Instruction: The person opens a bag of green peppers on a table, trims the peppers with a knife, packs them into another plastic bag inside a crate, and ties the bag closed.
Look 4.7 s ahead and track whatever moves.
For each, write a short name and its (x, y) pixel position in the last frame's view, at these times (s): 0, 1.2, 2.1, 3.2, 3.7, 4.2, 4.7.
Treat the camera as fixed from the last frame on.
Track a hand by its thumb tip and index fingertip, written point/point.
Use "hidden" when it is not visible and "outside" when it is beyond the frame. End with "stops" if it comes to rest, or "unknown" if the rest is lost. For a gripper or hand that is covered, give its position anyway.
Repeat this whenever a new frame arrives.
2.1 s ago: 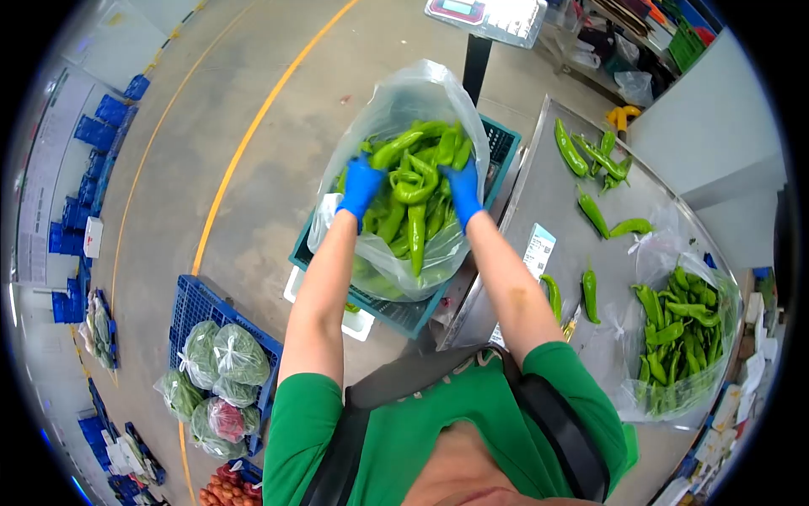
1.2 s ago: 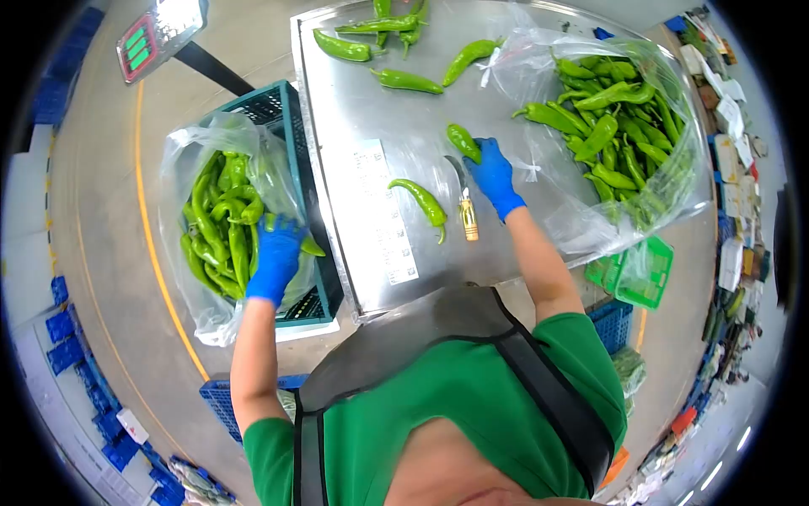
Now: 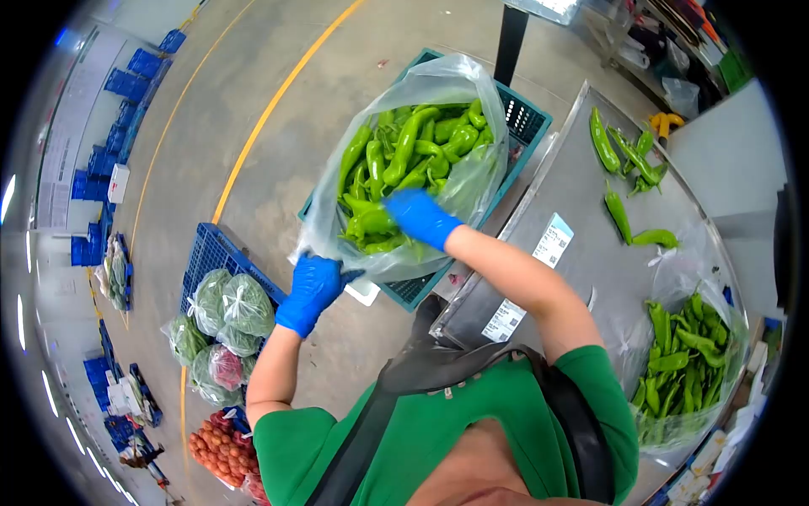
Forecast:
clear plastic bag of green peppers with tie handles: (411, 171) (428, 178) (434, 165) (427, 165) stops
torn clear bag of green peppers: (683, 357) (683, 357) (683, 357) (688, 372) (681, 363) stops
large pale green pepper: hidden hidden hidden hidden (712, 342) (702, 346) (613, 363)
left hand: (352, 270)/(336, 255) (370, 262)/(359, 260) (503, 317)/(507, 282) (713, 334)/(718, 318) (719, 333)/(719, 328) (677, 327)/(680, 305) (621, 360)/(624, 360)
right hand: (393, 212)/(390, 206) (408, 208)/(414, 191) (650, 317)/(667, 313) (706, 338)/(721, 341) (711, 351)/(722, 344) (700, 349)/(717, 345) (640, 361)/(650, 356)

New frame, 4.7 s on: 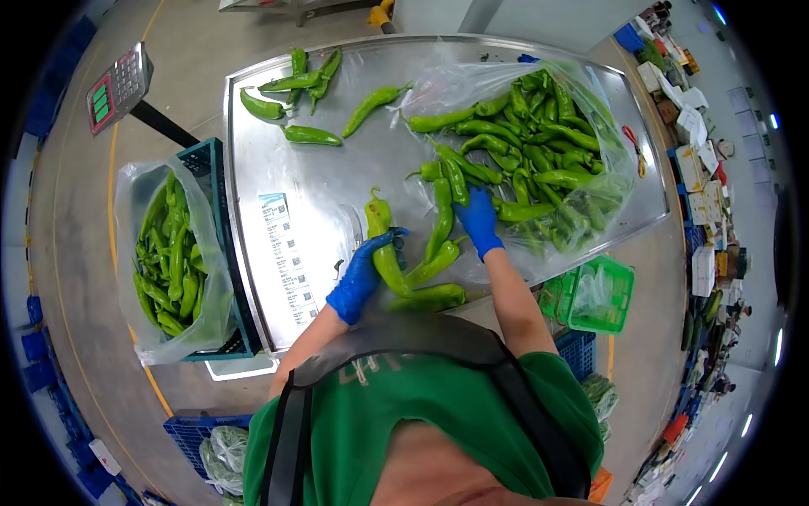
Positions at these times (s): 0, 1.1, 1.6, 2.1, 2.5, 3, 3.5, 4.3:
large pale green pepper: (384, 247) (252, 378) (252, 414) hidden hidden hidden hidden hidden
slender green pepper: (455, 180) (367, 204) (252, 401) hidden hidden hidden hidden hidden
light green pointed pepper: (434, 266) (434, 266) (434, 266) (434, 266) (404, 244) (424, 261) (417, 274) (359, 248)
broad green pepper: (430, 299) (430, 299) (430, 299) (430, 299) (434, 289) (406, 291) (407, 296) (362, 273)
small handful of green peppers: hidden hidden hidden hidden hidden (444, 164) (421, 111) (392, 143)
left hand: (386, 237)/(400, 230) (243, 386)/(255, 352) (232, 414)/(231, 396) (278, 352)/(284, 354) (441, 307)/(444, 281) (409, 270)/(425, 245) (399, 282)/(416, 258) (380, 258)/(372, 226)
right hand: (460, 202)/(467, 188) (379, 221)/(375, 204) (264, 366)/(246, 353) (446, 277)/(432, 256) (431, 252)/(417, 223) (455, 183)/(454, 157) (440, 124)/(441, 104) (401, 164)/(409, 142)

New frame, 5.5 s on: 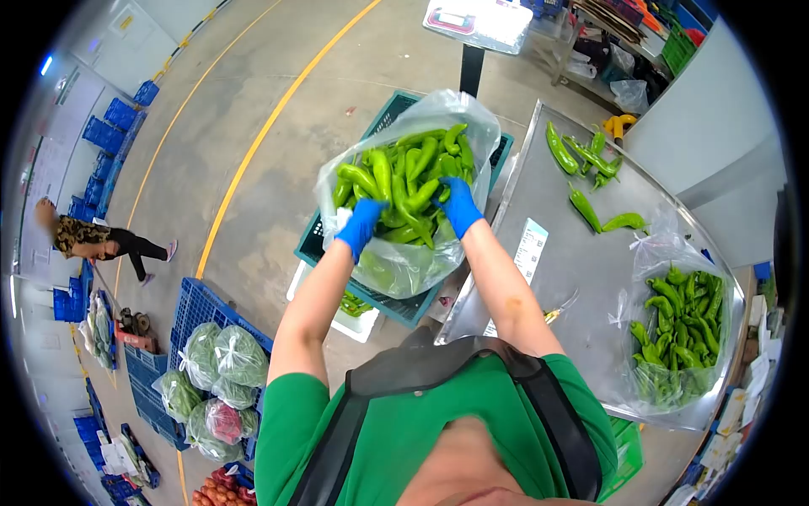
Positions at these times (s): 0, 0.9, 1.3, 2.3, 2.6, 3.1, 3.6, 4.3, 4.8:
bunch of long green peppers: hidden hidden hidden (615, 326) (610, 321) (607, 322) (615, 325) (628, 332) (608, 302)
left hand: (393, 202)/(390, 200) (414, 310)/(417, 272) (544, 337)/(551, 313) (627, 333)/(620, 322) (611, 339)/(610, 318) (604, 320)/(599, 300) (615, 313)/(608, 276) (619, 316)/(614, 291) (602, 297)/(598, 282)
right hand: (441, 178)/(436, 174) (496, 253)/(491, 233) (642, 362)/(665, 346) (685, 355)/(700, 340) (638, 337)/(648, 325) (668, 314)/(681, 308) (641, 359)/(665, 343) (646, 348)/(648, 330) (624, 325)/(616, 297)

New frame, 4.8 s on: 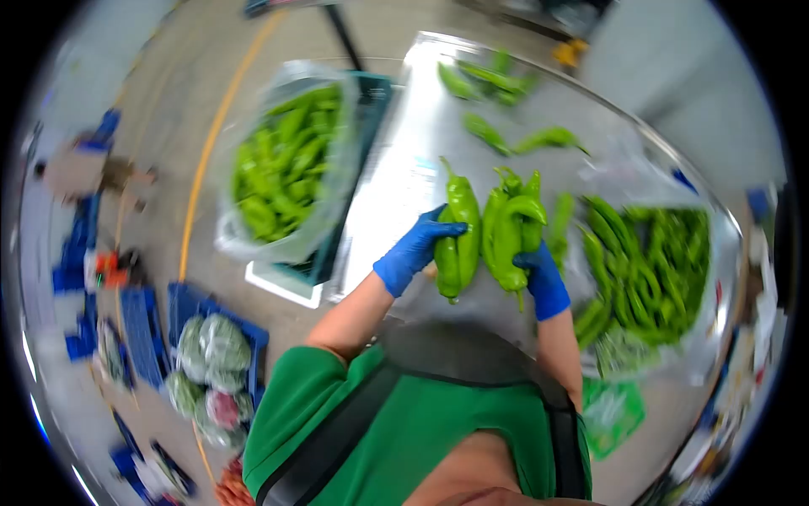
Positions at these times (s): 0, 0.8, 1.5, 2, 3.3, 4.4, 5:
bunch of long green peppers: (490, 230) (264, 161) hidden hidden hidden hidden hidden
bunch of green peppers: hidden (559, 278) (559, 278) (577, 279) (306, 152) (286, 170) (286, 170)
left hand: (462, 224)/(469, 206) (246, 253)/(233, 251) (366, 248)/(372, 220) (560, 229)/(554, 198) (266, 172)/(280, 153) (205, 252)/(191, 231) (210, 259)/(215, 253)
right hand: (512, 258)/(506, 223) (284, 136)/(303, 100) (539, 288)/(559, 276) (574, 325)/(607, 326) (328, 169)/(327, 155) (343, 165)/(345, 147) (517, 202)/(523, 188)

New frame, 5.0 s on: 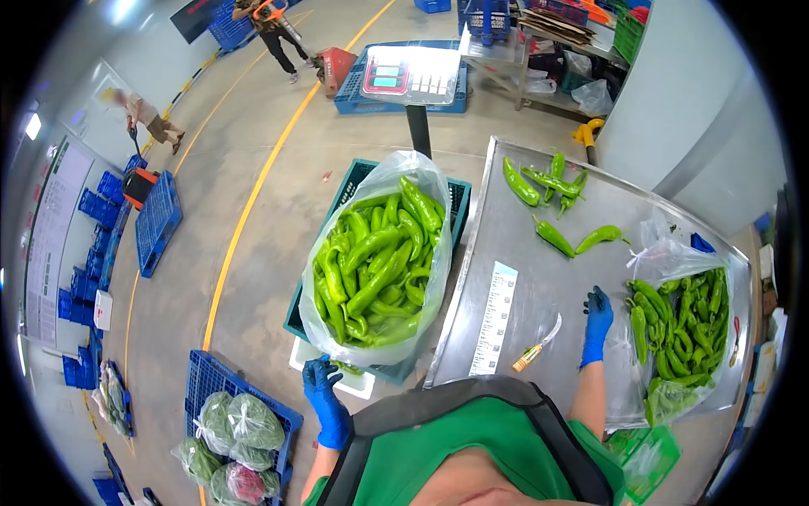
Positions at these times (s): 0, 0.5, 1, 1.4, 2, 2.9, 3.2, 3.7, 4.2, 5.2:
clear plastic bag of green peppers with tie handles: (375, 266) (374, 269) (367, 266) (359, 265) (363, 262) (325, 248) (337, 262) (341, 265) (360, 263) (355, 259)
small green pepper: hidden hidden hidden (547, 241) (597, 334) stops
left hand: (319, 365)/(321, 358) (348, 365)/(352, 358) (337, 364)/(348, 361) (332, 370)/(343, 370) (353, 342)/(359, 357) (276, 280)/(280, 280) (290, 287)/(300, 292) (357, 250)/(361, 236) (339, 265)/(344, 272) (323, 260)/(332, 260)
right hand: (589, 300)/(592, 287) (411, 264)/(403, 254) (330, 262)/(323, 260) (544, 271)/(544, 267) (434, 193)/(447, 158) (356, 153)/(359, 171) (346, 207)/(348, 222) (337, 279)/(340, 271) (381, 249)/(383, 250) (329, 253)/(337, 251)

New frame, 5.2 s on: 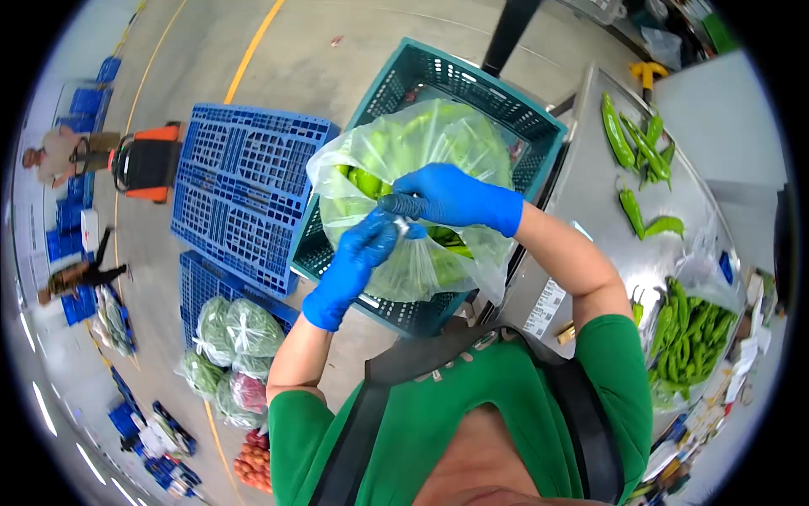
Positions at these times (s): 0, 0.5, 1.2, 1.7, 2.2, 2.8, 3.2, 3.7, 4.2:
strip of white labels: (550, 297) (550, 297) (550, 297) (550, 297) (550, 297) (560, 285) (562, 284) (571, 280) (558, 286)
left hand: (388, 232)/(398, 224) (405, 205)/(413, 202) (345, 175)/(335, 134) (296, 195)/(296, 188) (549, 297)/(547, 270) (575, 276)/(579, 263) (581, 268)/(584, 255) (578, 261)/(587, 249) (586, 266)/(589, 252)
right hand: (396, 218)/(405, 207) (437, 244)/(445, 239) (489, 288)/(503, 252) (564, 246)/(572, 239) (593, 262)/(591, 260) (626, 279)/(643, 270) (597, 269)/(600, 265) (600, 271)/(614, 250) (600, 264)/(603, 257)

